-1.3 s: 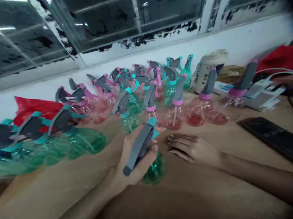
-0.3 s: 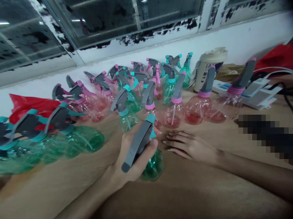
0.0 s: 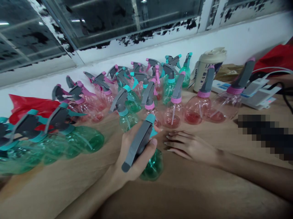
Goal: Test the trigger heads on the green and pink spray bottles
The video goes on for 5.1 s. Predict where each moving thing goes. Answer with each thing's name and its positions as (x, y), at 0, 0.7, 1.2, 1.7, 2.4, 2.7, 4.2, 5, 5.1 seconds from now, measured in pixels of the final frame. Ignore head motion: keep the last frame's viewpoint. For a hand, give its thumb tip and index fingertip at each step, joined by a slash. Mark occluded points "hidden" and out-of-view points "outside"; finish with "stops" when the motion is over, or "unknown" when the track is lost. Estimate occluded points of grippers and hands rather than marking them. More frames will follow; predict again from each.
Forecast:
green spray bottle: (147, 153) (148, 153) (148, 155) (147, 156) (147, 159) (145, 163) (100, 132) (102, 132) (104, 130)
green spray bottle: (125, 114) (125, 114) (125, 114) (125, 114) (125, 114) (125, 114) (128, 127) (138, 161) (139, 161)
left hand: (154, 140)/(160, 136) (154, 141)/(159, 130) (152, 143)/(155, 142) unknown
right hand: (172, 151)/(165, 146) (172, 151)/(166, 146) (172, 151)/(165, 146) (172, 151)/(165, 145) (172, 151)/(166, 145) (172, 150)/(165, 145) (120, 135)/(136, 122) (131, 181)/(144, 148) (133, 183)/(145, 150)

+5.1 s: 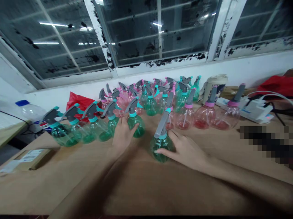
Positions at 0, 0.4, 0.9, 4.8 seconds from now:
green spray bottle: (161, 140) (160, 140) (170, 144) (170, 130)
left hand: (137, 123)/(130, 115) (134, 129)/(130, 120) (180, 147)/(174, 123) (172, 127)/(175, 119)
right hand: (158, 151)/(164, 136) (156, 154)/(162, 134) (166, 170)/(166, 142) (192, 151)/(184, 137)

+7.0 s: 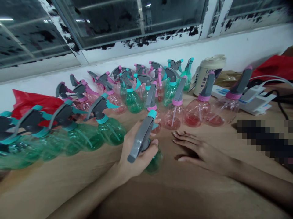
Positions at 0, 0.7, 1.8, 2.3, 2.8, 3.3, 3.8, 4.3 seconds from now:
green spray bottle: (147, 149) (147, 148) hidden (145, 157) (140, 172) (120, 166) (130, 140) (127, 130)
pink spray bottle: (152, 107) (152, 107) (152, 107) (152, 107) (152, 107) (152, 107) (155, 118) (157, 121)

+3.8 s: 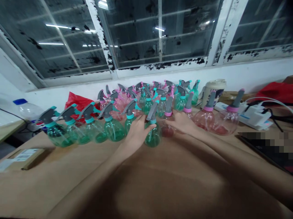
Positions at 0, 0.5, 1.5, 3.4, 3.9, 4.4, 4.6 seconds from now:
green spray bottle: (152, 128) (149, 122) (150, 120) (153, 113) stops
pink spray bottle: (168, 119) (170, 121) (183, 141) (167, 137) stops
left hand: (154, 125)/(150, 120) (151, 120)/(148, 117) (151, 122)/(147, 117) (169, 135)/(173, 130) (170, 133)/(172, 133) unknown
right hand: (163, 119)/(168, 115) (164, 122)/(170, 115) (177, 145)/(181, 132) (183, 157)/(176, 142) stops

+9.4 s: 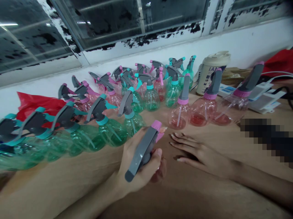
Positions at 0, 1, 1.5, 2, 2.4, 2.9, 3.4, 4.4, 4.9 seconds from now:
pink spray bottle: (151, 159) (150, 158) (153, 159) (155, 160) (156, 160) (164, 128) (157, 116) stops
pink spray bottle: (180, 109) (180, 109) (180, 109) (180, 109) (180, 109) (180, 109) (180, 109) (180, 107) (192, 121)
left hand: (158, 149)/(164, 136) (158, 150)/(162, 145) unknown

